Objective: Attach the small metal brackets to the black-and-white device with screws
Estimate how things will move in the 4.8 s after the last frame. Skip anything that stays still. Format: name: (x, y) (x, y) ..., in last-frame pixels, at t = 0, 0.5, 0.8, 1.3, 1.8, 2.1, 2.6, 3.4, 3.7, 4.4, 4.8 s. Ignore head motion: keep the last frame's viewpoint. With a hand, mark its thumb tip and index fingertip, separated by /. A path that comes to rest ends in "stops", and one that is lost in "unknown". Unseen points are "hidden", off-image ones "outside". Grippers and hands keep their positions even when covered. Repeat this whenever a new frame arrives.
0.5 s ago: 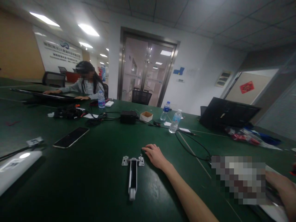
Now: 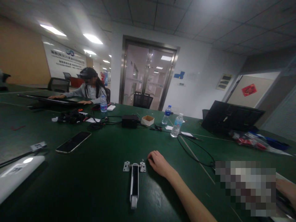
right hand: (150, 159)/(148, 159) (146, 168)/(143, 165) (145, 169)/(144, 167) (143, 168)/(143, 166) (144, 165)/(143, 165) (144, 168)/(143, 166) stops

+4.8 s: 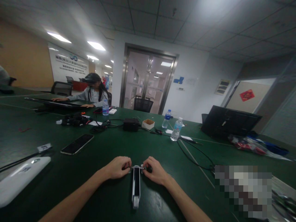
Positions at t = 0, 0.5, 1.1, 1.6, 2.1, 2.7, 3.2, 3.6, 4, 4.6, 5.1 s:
left hand: (130, 170)/(130, 169) (130, 168)/(130, 168) (130, 162)/(131, 161) (139, 168)/(139, 168) (130, 166)/(131, 166) (128, 170)/(128, 170) stops
right hand: (145, 170)/(144, 168) (148, 164)/(142, 161) (148, 159)/(147, 162) (140, 165)/(138, 165) (142, 167)/(141, 168) (144, 169)/(145, 170) stops

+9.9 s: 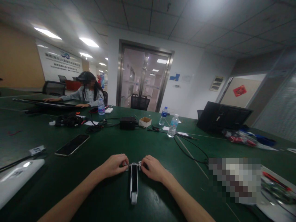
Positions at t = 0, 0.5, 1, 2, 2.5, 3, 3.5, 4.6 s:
black-and-white device: (134, 183) (134, 183) (134, 183) (163, 147) (163, 144) stops
small metal bracket: (127, 168) (127, 167) (127, 166) (159, 146) (160, 142) stops
right hand: (142, 166)/(142, 168) (142, 167)/(142, 168) (140, 166)/(143, 168) (165, 150)/(160, 145) (165, 145)/(162, 142) stops

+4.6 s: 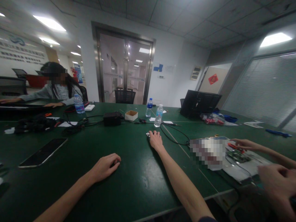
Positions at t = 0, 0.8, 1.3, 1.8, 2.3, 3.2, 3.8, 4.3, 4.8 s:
black-and-white device: (150, 136) (150, 136) (151, 136) (155, 135) stops
right hand: (153, 137)/(149, 133) (153, 137)/(149, 133) (152, 137)/(149, 134) (153, 137)/(157, 132) (153, 137)/(158, 133) (153, 137)/(158, 133) (153, 137)/(159, 133) (153, 137)/(158, 133) (153, 137)/(158, 136)

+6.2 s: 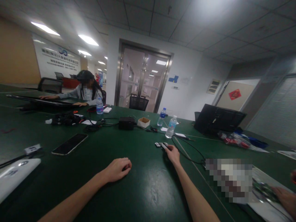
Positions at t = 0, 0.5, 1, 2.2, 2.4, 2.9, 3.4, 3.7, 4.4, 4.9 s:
black-and-white device: (166, 147) (168, 148) (166, 148) (169, 146) (170, 146) (170, 144) (169, 143) (169, 144) (171, 142) (157, 142)
left hand: (129, 169)/(130, 170) (129, 169)/(130, 170) (129, 169)/(130, 170) (129, 168)/(130, 169) (129, 169)/(130, 170) (129, 168)/(129, 170) (128, 168)/(128, 170) (128, 168)/(128, 169) (128, 167)/(128, 169) (126, 162)/(126, 158)
right hand: (166, 148)/(168, 146) (168, 150)/(169, 147) (166, 150)/(167, 146) (169, 148)/(171, 147) (169, 148)/(171, 147) (171, 147)/(171, 143) (169, 145)/(170, 143) (170, 143)/(170, 143) (177, 144)/(172, 146) (158, 144)/(159, 141)

